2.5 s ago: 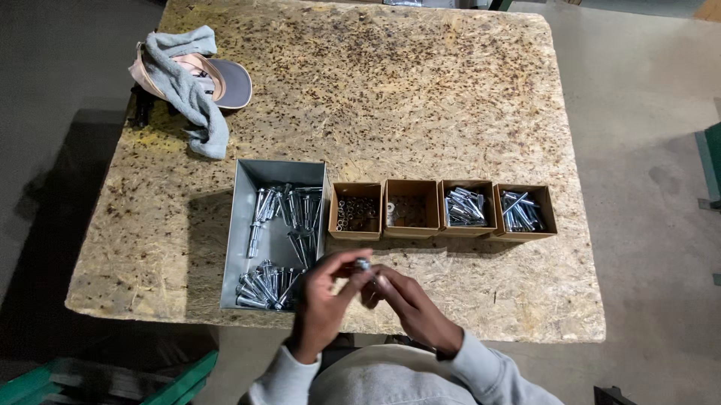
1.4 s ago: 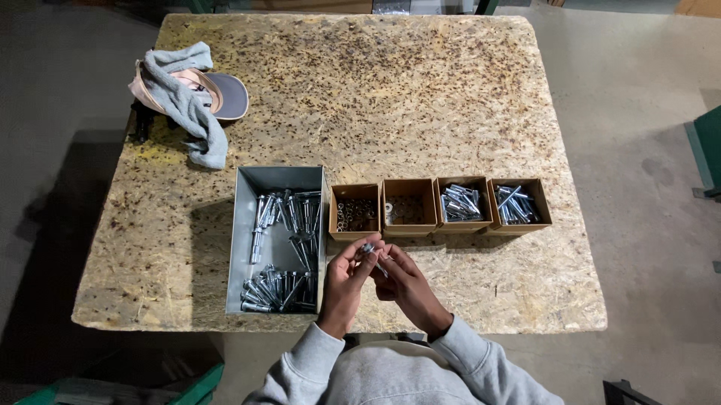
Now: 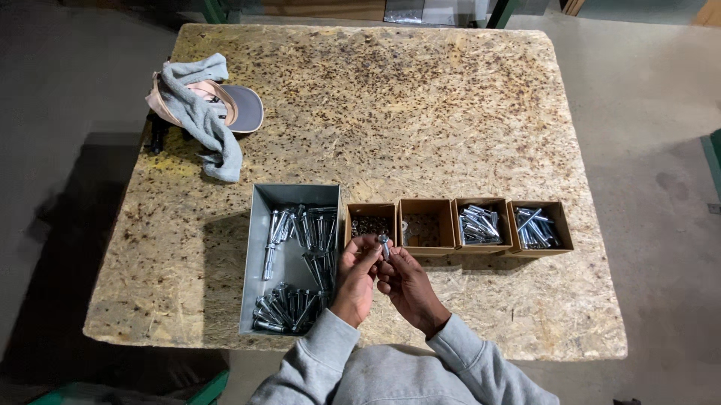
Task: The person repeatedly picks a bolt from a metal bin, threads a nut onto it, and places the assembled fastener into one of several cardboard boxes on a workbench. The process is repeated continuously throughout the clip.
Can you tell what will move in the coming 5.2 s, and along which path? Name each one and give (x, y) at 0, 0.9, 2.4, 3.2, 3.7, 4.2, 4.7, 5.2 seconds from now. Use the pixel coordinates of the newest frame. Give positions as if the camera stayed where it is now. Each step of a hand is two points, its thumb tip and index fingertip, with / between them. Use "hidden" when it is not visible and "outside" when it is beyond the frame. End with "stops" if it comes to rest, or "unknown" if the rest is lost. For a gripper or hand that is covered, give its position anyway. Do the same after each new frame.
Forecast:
silver anchor bolt: (384, 247) (421, 257) hidden hidden hidden hidden hidden hidden
silver anchor bolt: hidden hidden hidden (371, 288) (375, 270) (376, 261) (373, 265) (376, 259)
left hand: (378, 245)/(373, 239) (419, 235)/(423, 231) (287, 289)/(293, 288) (366, 282)/(372, 278) (370, 264)/(375, 258) (371, 257)/(368, 246) (367, 255)/(364, 250) (363, 251)/(362, 244)
right hand: (388, 250)/(389, 257) (425, 260)/(430, 271) (486, 256)/(487, 244) (377, 282)/(356, 271) (382, 270)/(368, 286) (381, 257)/(372, 273) (374, 259)/(368, 266) (369, 269)/(378, 261)

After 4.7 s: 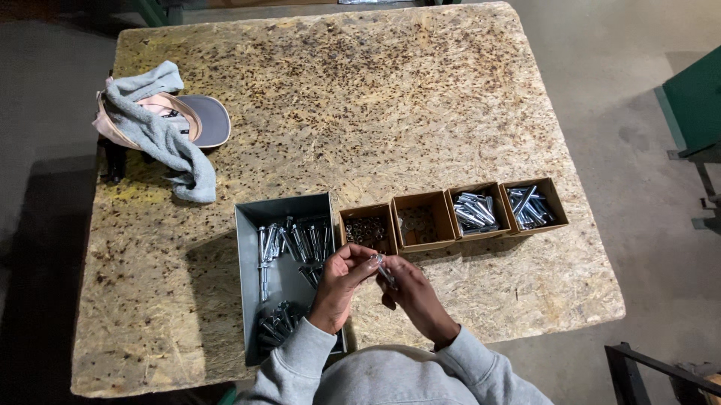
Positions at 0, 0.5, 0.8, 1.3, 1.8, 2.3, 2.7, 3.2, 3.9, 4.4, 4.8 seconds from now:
silver anchor bolt: (384, 271) (386, 264) (384, 265) (381, 265) (379, 270) (385, 273) (391, 270) (435, 267) (495, 263) (556, 216) hidden
left hand: (377, 262)/(372, 257) (372, 257)/(368, 250) (374, 258)/(376, 246) (374, 251)/(358, 274) (372, 251)/(378, 245) (377, 271)/(378, 267) (384, 246)/(367, 264) (444, 257)/(442, 255) (471, 202)/(450, 165) (302, 303)/(300, 294) (307, 309)/(305, 308)
right hand: (385, 265)/(379, 272) (380, 275)/(388, 265) (385, 265)/(381, 274) (389, 266)/(385, 274) (386, 270)/(382, 281) (390, 273)/(381, 279) (394, 276)/(392, 272) (438, 268)/(432, 270) (499, 269)/(486, 272) (546, 216)/(556, 191) (503, 237)/(502, 222)

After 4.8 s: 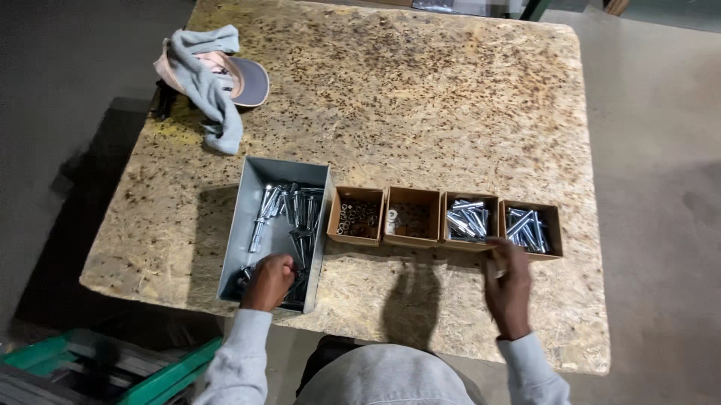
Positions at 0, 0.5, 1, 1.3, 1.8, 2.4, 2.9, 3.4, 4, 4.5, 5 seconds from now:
silver anchor bolt: hidden (303, 261) (371, 277) (371, 269) (373, 264) (385, 271) (382, 270) (389, 280) (432, 294) (425, 300) (433, 291)
left hand: (290, 275)/(287, 274) (309, 265)/(301, 255) (362, 277)/(367, 270) (365, 267)/(365, 264) (367, 260)/(369, 258) (371, 260)/(373, 258) (370, 260)/(371, 258) (360, 231)/(364, 222) (340, 280)/(350, 254) (343, 269)/(349, 270) (433, 276)/(445, 258)
right hand: (488, 255)/(490, 240) (371, 284)/(358, 272) (377, 273)/(373, 297) (383, 264)/(371, 288) (383, 268)/(371, 281) (378, 280)/(386, 271) (375, 280)/(384, 271) (392, 275)/(376, 277) (436, 287)/(428, 291) (428, 296)/(423, 299) (436, 292)/(430, 291)

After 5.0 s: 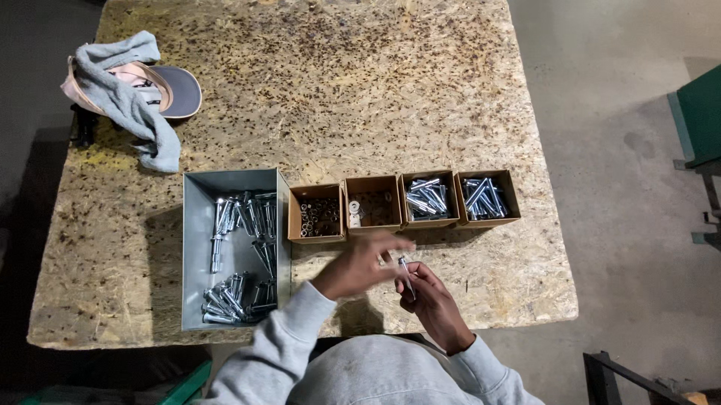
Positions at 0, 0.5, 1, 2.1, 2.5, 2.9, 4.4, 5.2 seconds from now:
silver anchor bolt: (407, 276) (452, 275) hidden hidden hidden hidden hidden hidden
silver anchor bolt: hidden hidden hidden (353, 294) (352, 283) (344, 285) (350, 278) (363, 270)
left hand: (403, 262)/(412, 242) (419, 198)/(427, 170) (259, 299)/(260, 287) (348, 297)/(346, 288) (336, 283)/(338, 277) (335, 283)/(336, 279) (345, 278)/(345, 273) (335, 221)/(329, 236)
right hand: (409, 276)/(404, 276) (457, 266)/(435, 272) (494, 215)/(506, 192) (358, 283)/(356, 302) (356, 286)/(362, 283) (361, 278)/(346, 308) (353, 281)/(350, 284) (368, 270)/(360, 282)

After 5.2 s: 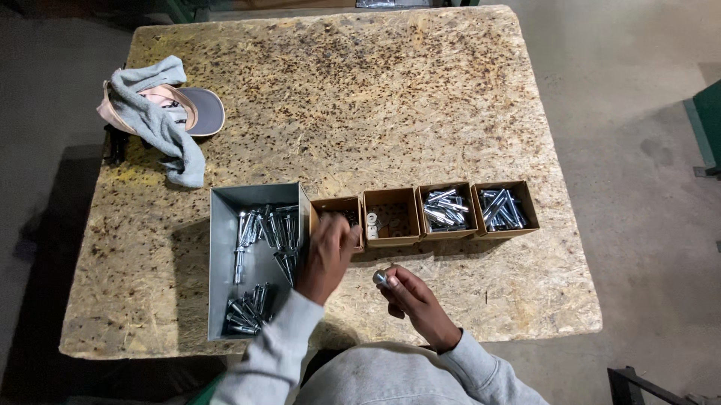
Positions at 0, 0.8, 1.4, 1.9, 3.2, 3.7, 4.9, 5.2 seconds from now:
silver anchor bolt: (383, 279) (433, 262) (474, 269) (530, 234) hidden hidden hidden hidden
silver anchor bolt: hidden hidden hidden hidden (359, 296) (370, 299) (366, 293) (367, 283)
left hand: (355, 231)/(349, 245) (428, 240)/(431, 236) (453, 216)/(455, 209) (277, 264)/(275, 257) (345, 296)/(351, 288) (353, 286)/(354, 283) (360, 277)/(354, 283) (356, 284)/(363, 271)
right hand: (388, 279)/(380, 291) (439, 267)/(428, 266) (478, 273)/(459, 283) (521, 249)/(514, 239) (365, 284)/(360, 309) (369, 290)/(358, 292) (358, 301)/(358, 295) (370, 292)/(367, 288)

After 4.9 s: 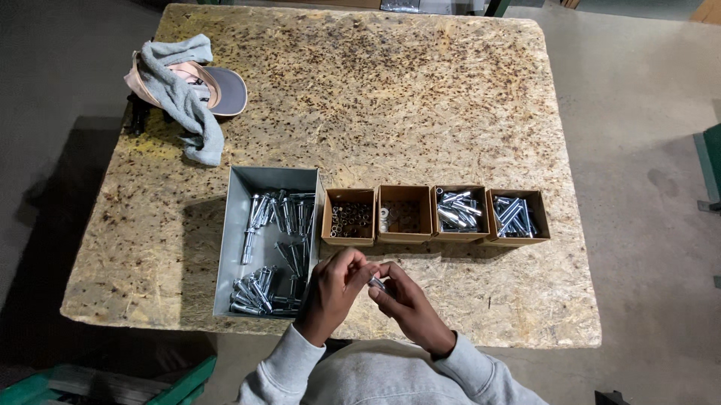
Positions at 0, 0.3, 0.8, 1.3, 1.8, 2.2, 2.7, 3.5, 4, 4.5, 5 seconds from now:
silver anchor bolt: (377, 282) (379, 273) (384, 277) (401, 270) (448, 279) (467, 289) (502, 273) hidden hidden hidden hidden
silver anchor bolt: hidden hidden hidden hidden hidden hidden hidden hidden (372, 301) (379, 288) (376, 285)
left hand: (374, 266)/(366, 271) (369, 271)/(378, 259) (379, 270)/(381, 267) (396, 254)/(403, 241) (440, 244)/(446, 210) (463, 221)/(470, 223) (328, 223)/(329, 216) (280, 277)/(284, 270) (363, 300)/(360, 284) (373, 282)/(372, 279) (375, 281)/(373, 280)
right hand: (368, 289)/(368, 284) (381, 282)/(378, 278) (381, 280)/(380, 278) (400, 275)/(399, 275) (451, 279)/(444, 277) (477, 282)/(461, 279) (498, 280)/(495, 268) (509, 248)/(519, 235) (392, 290)/(364, 303) (384, 287)/(372, 288) (367, 303)/(379, 296)

